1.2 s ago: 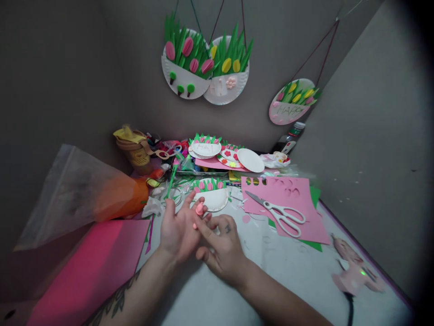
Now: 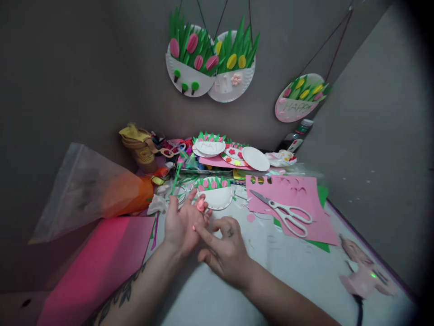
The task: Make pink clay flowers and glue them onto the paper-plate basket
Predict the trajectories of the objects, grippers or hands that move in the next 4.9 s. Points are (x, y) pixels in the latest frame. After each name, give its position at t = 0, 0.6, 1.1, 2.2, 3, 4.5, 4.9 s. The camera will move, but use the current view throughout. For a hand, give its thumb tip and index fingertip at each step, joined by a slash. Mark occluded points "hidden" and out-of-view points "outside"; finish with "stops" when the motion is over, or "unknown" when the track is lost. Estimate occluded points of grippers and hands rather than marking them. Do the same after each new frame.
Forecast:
right hand: (197, 262)/(192, 225) (196, 263)/(192, 225) (197, 264)/(194, 223) (191, 280)/(190, 226) (190, 280)/(190, 227) (191, 274)/(190, 227) (193, 267)/(191, 224)

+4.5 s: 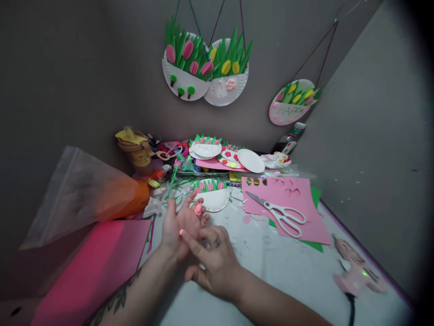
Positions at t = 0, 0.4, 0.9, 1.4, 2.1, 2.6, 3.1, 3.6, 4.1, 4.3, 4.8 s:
pink clay lump: (198, 210) (201, 210) (201, 212) (193, 205) (196, 209) (190, 204) (192, 205) (201, 214) (198, 212) (183, 209) hidden
small pink clay ball: (182, 232) (186, 228) (190, 237) (186, 235) (183, 237) (181, 238) (185, 234) (189, 237) (197, 235) (217, 219) (205, 227)
left hand: (173, 197)/(197, 192) (175, 196)/(198, 192) (175, 198)/(198, 195) (170, 198)/(192, 195) (169, 196)/(191, 193) (169, 196)/(190, 193) (172, 196)/(192, 195) (180, 199)/(198, 199) (179, 196)/(195, 194) (183, 192)/(186, 190) (195, 220)/(202, 222)
right hand: (186, 276)/(185, 229) (188, 270)/(187, 226) (190, 266)/(190, 226) (187, 267)/(184, 233) (183, 277)/(182, 234) (184, 274)/(182, 234) (187, 266)/(184, 233) (194, 250)/(186, 232) (199, 235)/(195, 229) (215, 223)/(212, 219) (205, 231)/(207, 231)

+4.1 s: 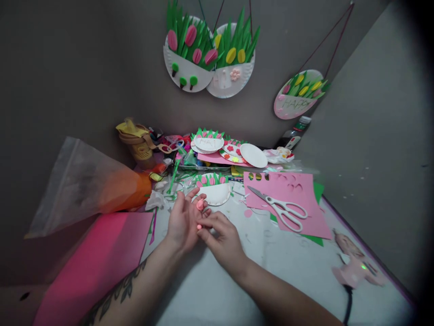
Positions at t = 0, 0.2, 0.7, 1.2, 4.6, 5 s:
pink clay lump: (200, 205) (184, 202) hidden hidden hidden (178, 198)
small pink clay ball: (199, 227) (219, 212) (206, 220) (206, 220) hidden hidden
large bright pink paper sheet: (100, 260) (100, 260) (100, 260) (100, 260) (83, 284) (102, 259)
left hand: (180, 189)/(197, 187) (185, 185)/(188, 184) (197, 214)/(203, 215) (197, 215)/(204, 217) (188, 204)/(190, 186) (188, 195)/(184, 184)
right hand: (201, 227)/(197, 221) (216, 216)/(213, 212) (207, 224)/(208, 224) (204, 224)/(208, 223) (138, 242)/(125, 242) (168, 219)/(159, 228)

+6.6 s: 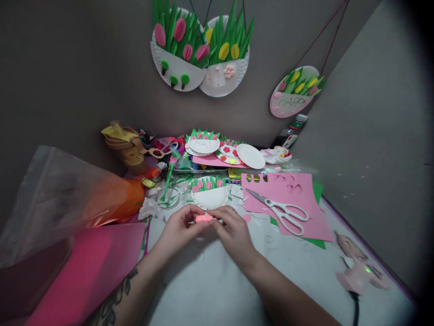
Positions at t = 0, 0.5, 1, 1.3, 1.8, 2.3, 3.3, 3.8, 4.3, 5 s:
pink clay lump: (203, 218) (197, 219) (193, 223) (190, 226) (192, 214) (190, 212) (201, 220) (198, 217) (195, 215) (190, 210)
small pink clay ball: hidden hidden (203, 216) (196, 222) (183, 233) (184, 227) hidden hidden (190, 237) (184, 234)
left hand: (209, 222)/(204, 217) (207, 217)/(201, 217) (208, 220)/(205, 238) (209, 221)/(208, 231) (165, 201)/(187, 193) (158, 200)/(183, 191) (169, 204)/(197, 195) (209, 216)/(209, 215) (181, 201)/(196, 199) (161, 201)/(185, 195)
right hand: (211, 219)/(206, 216) (218, 215)/(214, 219) (211, 223)/(200, 215) (211, 224)/(203, 213) (198, 243)/(178, 236) (200, 239)/(181, 226) (210, 222)/(207, 219) (211, 222)/(206, 222) (196, 237)/(184, 230) (196, 251)/(175, 238)

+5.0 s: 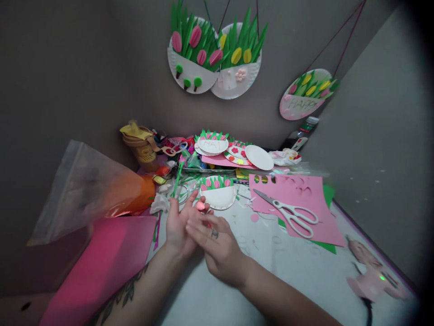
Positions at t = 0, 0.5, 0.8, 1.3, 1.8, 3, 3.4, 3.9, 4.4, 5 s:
pink clay lump: (201, 206) (195, 201) (194, 201) (199, 204) (201, 206) (199, 204) (192, 199) (191, 197) (200, 204) (199, 203)
small pink clay ball: (195, 227) (191, 225) hidden hidden hidden hidden hidden (188, 222) hidden hidden

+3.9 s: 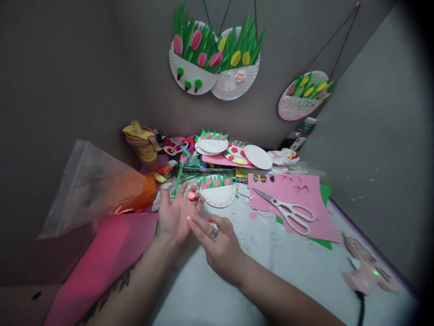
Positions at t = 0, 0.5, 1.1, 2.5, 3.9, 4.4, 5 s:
pink clay lump: (191, 195) (200, 201) stops

